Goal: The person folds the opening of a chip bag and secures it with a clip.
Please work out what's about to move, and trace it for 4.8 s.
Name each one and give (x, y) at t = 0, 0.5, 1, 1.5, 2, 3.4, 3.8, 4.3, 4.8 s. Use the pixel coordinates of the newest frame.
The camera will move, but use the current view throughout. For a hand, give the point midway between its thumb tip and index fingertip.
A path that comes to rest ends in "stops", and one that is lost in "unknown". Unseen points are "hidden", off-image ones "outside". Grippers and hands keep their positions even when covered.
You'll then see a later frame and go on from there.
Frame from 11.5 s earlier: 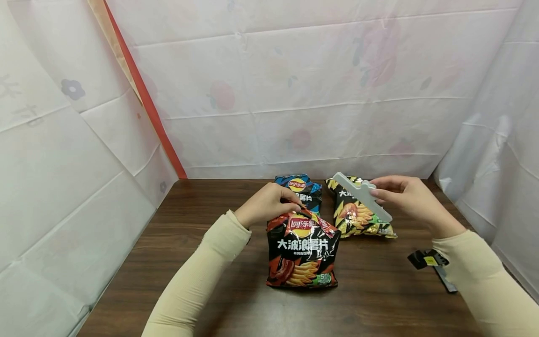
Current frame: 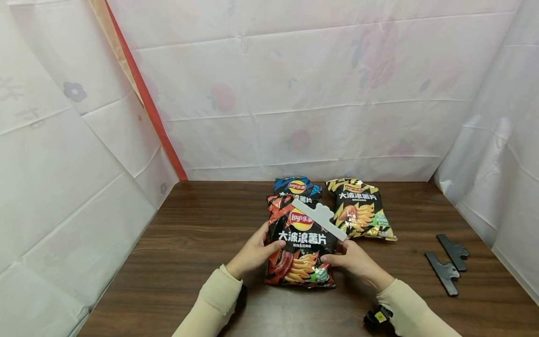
red and black chip bag: (300, 242) (295, 242) (287, 239) (278, 236) (267, 235) (244, 230) (239, 227) (235, 223) (233, 219)
white bag clip: (319, 217) (313, 215) (303, 213) (295, 210) (284, 209) (258, 202) (253, 199) (249, 197) (247, 194)
left hand: (278, 229) (271, 230) (263, 230) (253, 228) (243, 227) (219, 221) (214, 218) (210, 214) (206, 211)
right hand: (316, 249) (310, 250) (301, 246) (291, 243) (282, 240) (260, 230) (253, 229) (249, 226) (246, 221)

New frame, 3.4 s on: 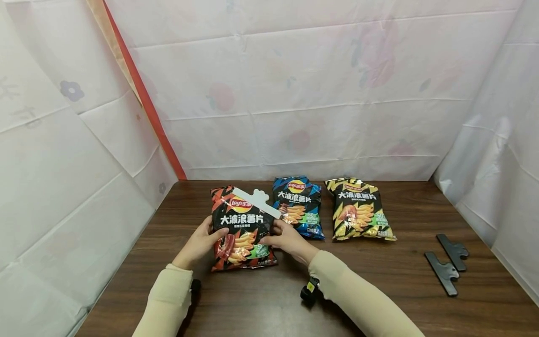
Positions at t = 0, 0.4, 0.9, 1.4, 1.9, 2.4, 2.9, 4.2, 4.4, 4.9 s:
red and black chip bag: (243, 229) (237, 227) (233, 223) (232, 219) (230, 220) (230, 218) (230, 217) (229, 212) stops
white bag clip: (257, 201) (252, 199) (248, 197) (246, 194) stops
left hand: (218, 221) (213, 218) (208, 214) (205, 210) (202, 213) (202, 213) (203, 212) (206, 205) stops
right hand: (259, 230) (252, 229) (248, 226) (245, 221) (242, 219) (241, 219) (241, 217) (239, 213) stops

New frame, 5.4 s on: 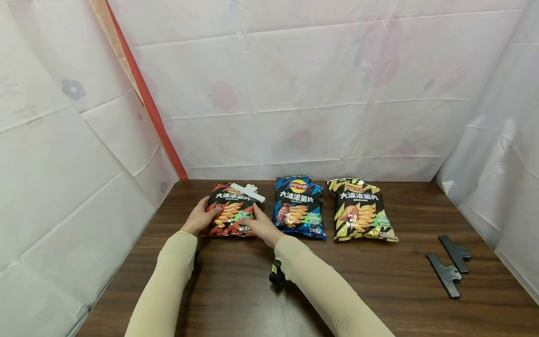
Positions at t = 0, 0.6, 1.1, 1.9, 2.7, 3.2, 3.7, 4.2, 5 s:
left hand: (206, 202) (208, 202) (211, 198) (245, 193) (266, 201) (270, 204) (272, 207) stops
right hand: (239, 210) (241, 211) (254, 204) (301, 195) (312, 200) (313, 203) stops

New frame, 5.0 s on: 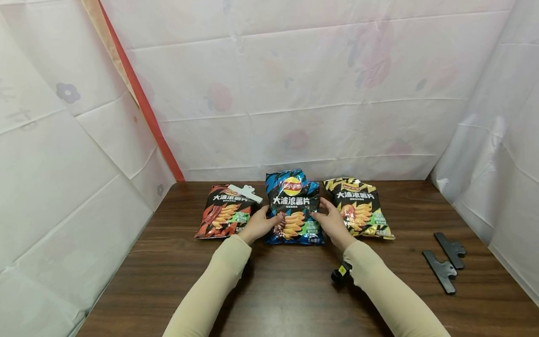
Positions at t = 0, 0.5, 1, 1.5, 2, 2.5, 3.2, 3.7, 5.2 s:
blue and black chip bag: (293, 208) (293, 209) (293, 210) (294, 213) (294, 217) (295, 219) (295, 226) (296, 230) (297, 236)
left hand: (269, 210) (268, 212) (268, 212) (267, 214) (267, 217) (267, 215) (265, 219) (267, 223) (268, 227)
right hand: (310, 205) (311, 206) (311, 207) (312, 210) (313, 214) (314, 216) (316, 222) (317, 225) (323, 211)

